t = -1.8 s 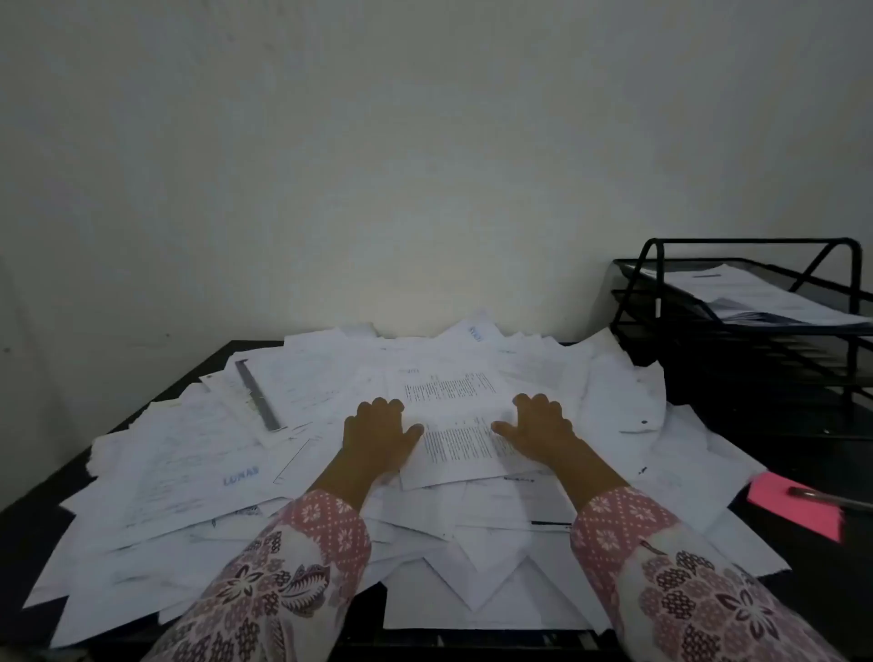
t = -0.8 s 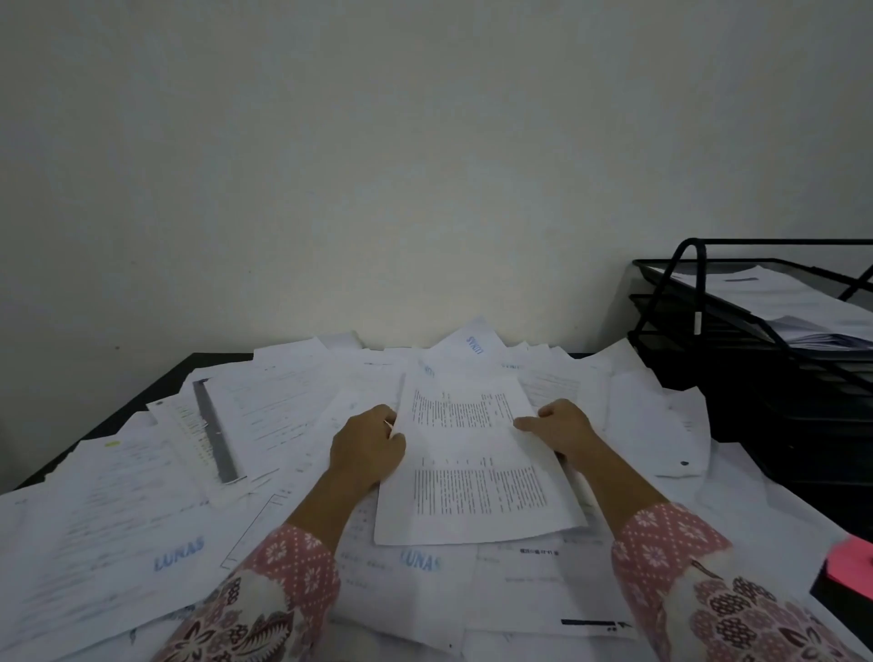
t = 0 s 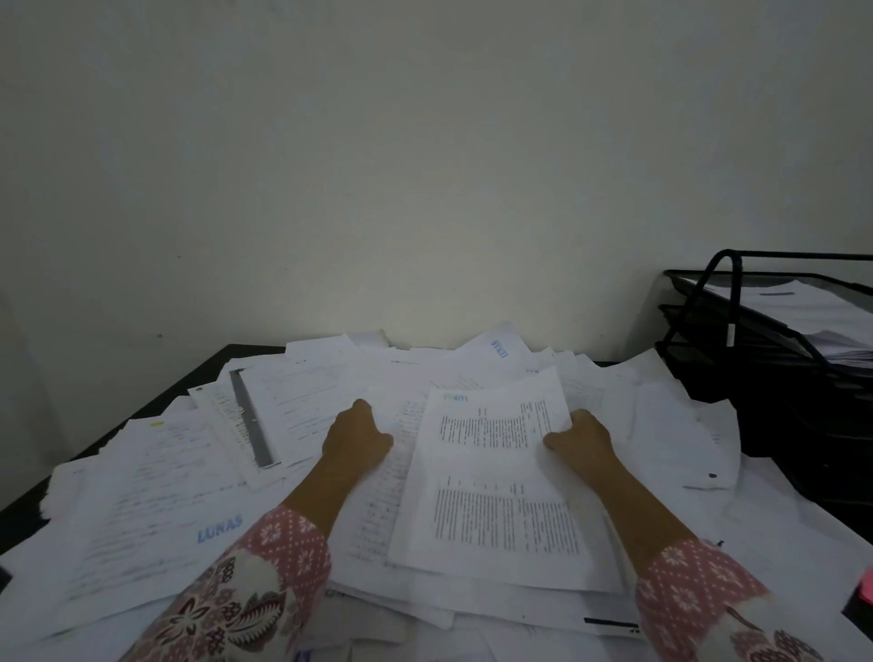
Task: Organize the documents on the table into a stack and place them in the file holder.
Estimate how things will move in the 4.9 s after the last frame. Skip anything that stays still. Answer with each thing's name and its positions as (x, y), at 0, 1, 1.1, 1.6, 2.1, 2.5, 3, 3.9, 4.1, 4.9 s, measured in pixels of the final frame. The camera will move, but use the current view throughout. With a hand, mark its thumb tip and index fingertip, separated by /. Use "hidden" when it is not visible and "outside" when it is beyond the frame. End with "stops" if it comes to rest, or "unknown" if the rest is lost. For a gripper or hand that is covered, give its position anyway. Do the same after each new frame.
stack of printed papers: (498, 471) (442, 475) (435, 473) (437, 467) (432, 454) (457, 458) (533, 479) (544, 469) (573, 458) (585, 398)
left hand: (390, 432)/(367, 410) (378, 435)/(363, 400) (370, 431)/(361, 399) (378, 431)/(361, 397) (364, 429)/(350, 400) (383, 431)/(370, 405) (463, 434)/(453, 412) (418, 439)/(402, 413) (398, 433)/(389, 419) (392, 403)/(392, 390)
right hand: (551, 435)/(562, 428) (568, 429)/(606, 436) (570, 447)/(630, 443) (630, 428)/(634, 426) (654, 468)/(666, 477) (602, 470)/(628, 455) (576, 465)/(589, 461) (584, 472)/(587, 451) (645, 465)/(651, 442) (655, 414)/(648, 395)

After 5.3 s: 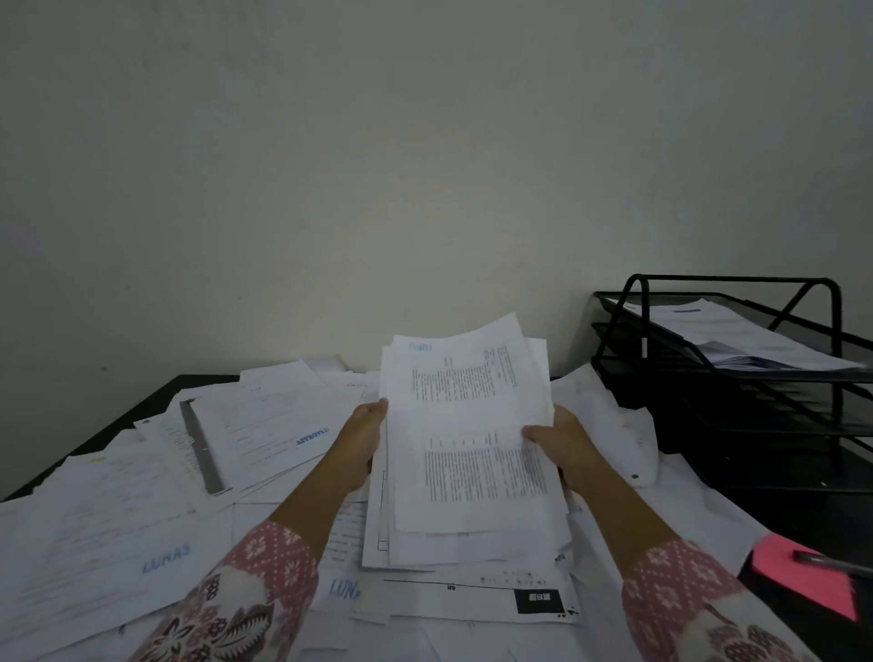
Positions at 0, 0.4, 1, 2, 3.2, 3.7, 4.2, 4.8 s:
stack of printed papers: (467, 430) (458, 391) (467, 373) (494, 384) (514, 393) (601, 470) (721, 483) (782, 427)
left hand: (388, 401)/(387, 410) (408, 386)/(397, 360) (398, 324)/(394, 318) (420, 344)/(415, 343) (443, 345)/(438, 346) (535, 403)/(533, 387) (620, 464)/(629, 448) (688, 440)/(705, 431)
right hand: (524, 431)/(524, 410) (512, 378)/(533, 381) (544, 336)/(543, 335) (572, 345)/(582, 333) (595, 330)/(610, 308) (701, 423)/(689, 414) (820, 457)/(813, 461) (865, 467)/outside

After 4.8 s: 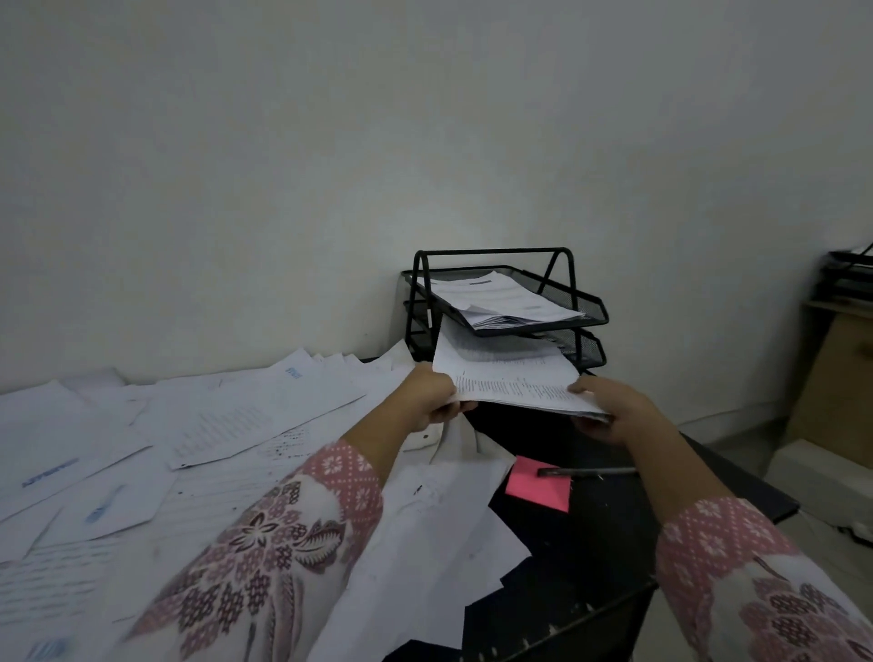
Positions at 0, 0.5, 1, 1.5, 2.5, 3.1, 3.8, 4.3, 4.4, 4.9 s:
stack of printed papers: (507, 371) (519, 355) (516, 348) (510, 348) (485, 354) stops
stack of stamped handwritten papers: hidden hidden hidden hidden (250, 406) (259, 446) (269, 464) (277, 520) (272, 521) (307, 472)
left hand: (447, 395)/(463, 385) (476, 375)/(478, 371) (474, 367)/(472, 375) (473, 371)/(467, 363) (196, 460)/(193, 449) (260, 463)/(255, 477) (177, 474)/(175, 472) (187, 476)/(180, 470) (185, 477)/(181, 470) (185, 471)/(183, 452)
right hand: (567, 392)/(574, 398) (584, 360)/(577, 365) (560, 367)/(564, 363) (544, 362)/(556, 357) (302, 447)/(312, 448) (311, 435)/(344, 417) (349, 450)/(340, 447) (294, 468)/(326, 449) (293, 467)/(325, 455) (341, 428)/(365, 419)

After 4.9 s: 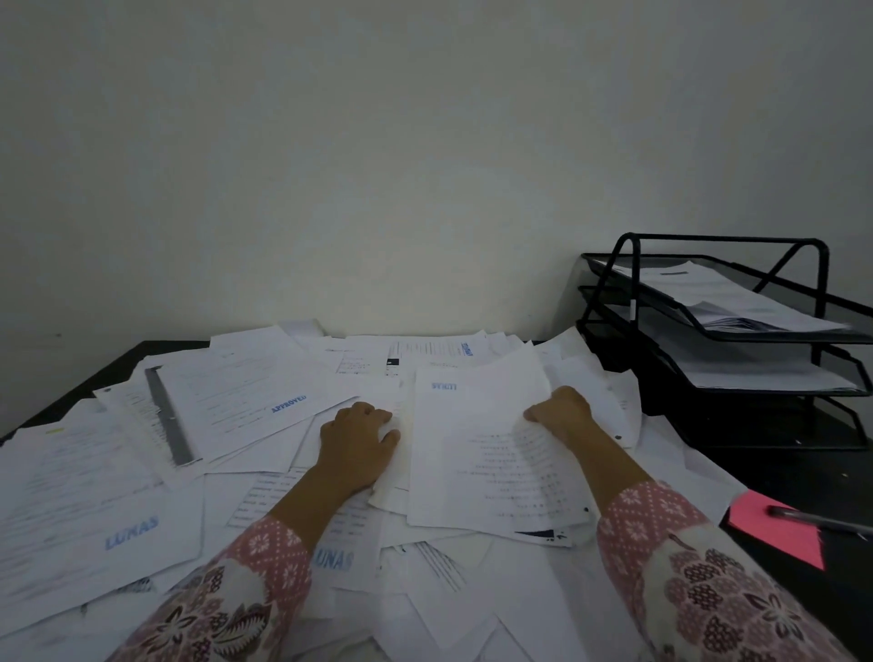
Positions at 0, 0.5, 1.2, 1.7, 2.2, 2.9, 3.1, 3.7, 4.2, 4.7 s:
stack of stamped handwritten papers: (491, 448) (495, 417) (492, 334) (460, 351) (438, 377) (430, 378) (425, 383) (393, 413) (410, 422) (418, 370)
left hand: (394, 425)/(388, 407) (392, 410)/(385, 403) (431, 334)/(417, 325) (366, 350)/(375, 364) (237, 417)/(167, 414) (255, 417)/(207, 394) (290, 437)/(282, 424) (342, 420)/(341, 399) (345, 416)/(329, 394) (353, 363)/(347, 350)
right hand: (531, 412)/(552, 406) (539, 394)/(542, 382) (551, 321)/(555, 312) (526, 352)/(522, 343) (496, 387)/(490, 383) (485, 387)/(485, 384) (481, 390)/(481, 387) (456, 405)/(454, 405) (461, 401)/(463, 406) (470, 362)/(480, 368)

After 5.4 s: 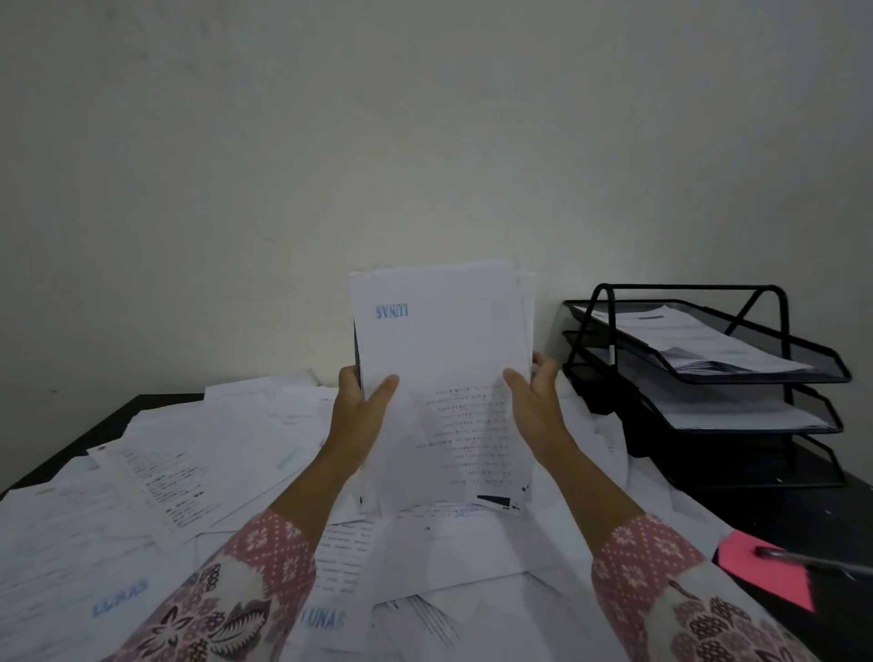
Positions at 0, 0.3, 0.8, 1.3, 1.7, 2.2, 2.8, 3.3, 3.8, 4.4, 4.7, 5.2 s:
stack of stamped handwritten papers: (443, 386) (456, 390) (507, 419) (554, 492) (595, 531) (690, 515) (707, 480) (698, 461) (705, 457) (695, 453) (724, 452) (724, 452)
left hand: (389, 374)/(375, 367) (402, 364)/(403, 366) (458, 370)/(456, 365) (527, 420)/(514, 393) (577, 455)/(560, 434) (636, 504)/(621, 477) (672, 480)/(639, 469) (690, 476)/(673, 461) (713, 477)/(673, 448) (691, 475)/(667, 448) (607, 460)/(597, 447) (402, 473)/(397, 460)
right hand: (507, 366)/(516, 361) (525, 362)/(532, 359) (604, 347)/(608, 347) (663, 419)/(660, 407) (706, 484)/(697, 480) (804, 487)/(811, 499) (850, 502)/(837, 496) (838, 514)/(849, 516) (824, 484)/(823, 480) (793, 464)/(806, 454) (692, 438)/(693, 427) (488, 458)/(496, 452)

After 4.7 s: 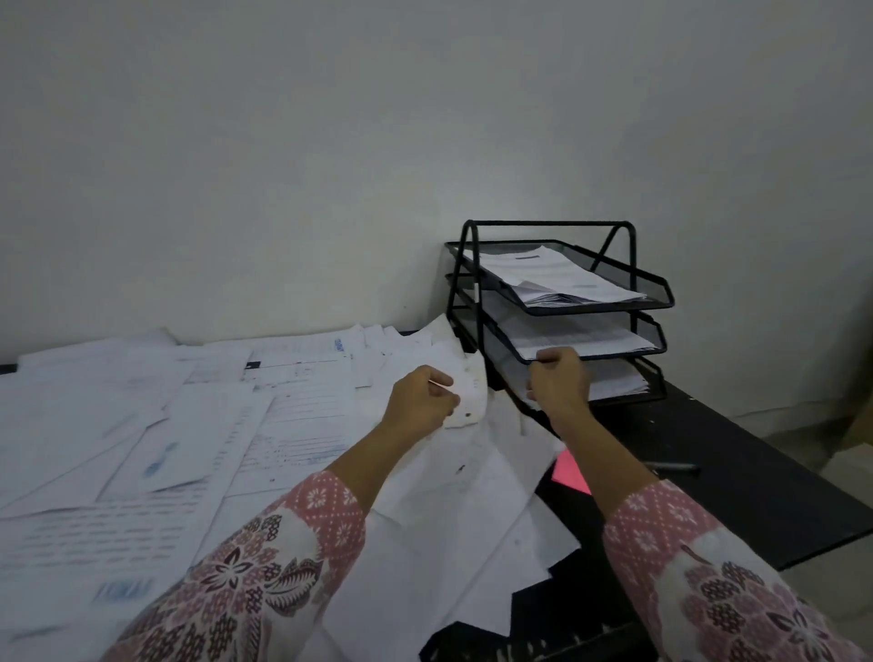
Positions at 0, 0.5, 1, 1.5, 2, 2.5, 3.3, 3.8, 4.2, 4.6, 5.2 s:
text sheets with blue LUNAS stamp: (116, 532) (116, 532) (116, 532) (219, 495) (312, 459) (338, 454) (297, 456) (177, 501) stops
bunch of papers with cream top sheet: outside outside outside outside outside outside (121, 430) (131, 442) (113, 443) (161, 435) (155, 437)
left hand: (456, 395)/(449, 383) (245, 429)/(241, 416) (203, 449)/(191, 454) (129, 416)/(131, 431) (220, 435)/(217, 453) (271, 507)/(270, 509) (143, 443)/(65, 435) (156, 460)/(96, 420) (119, 429)/(72, 424) (142, 448)/(99, 437) (173, 429)/(123, 446)
right hand: (538, 367)/(539, 357) (344, 405)/(355, 398) (298, 432)/(315, 426) (211, 457)/(233, 447) (342, 400)/(343, 412) (378, 398)/(378, 402) (353, 417)/(368, 402) (276, 397)/(306, 371) (256, 441)/(277, 429) (319, 444)/(325, 442) (279, 429)/(308, 421)

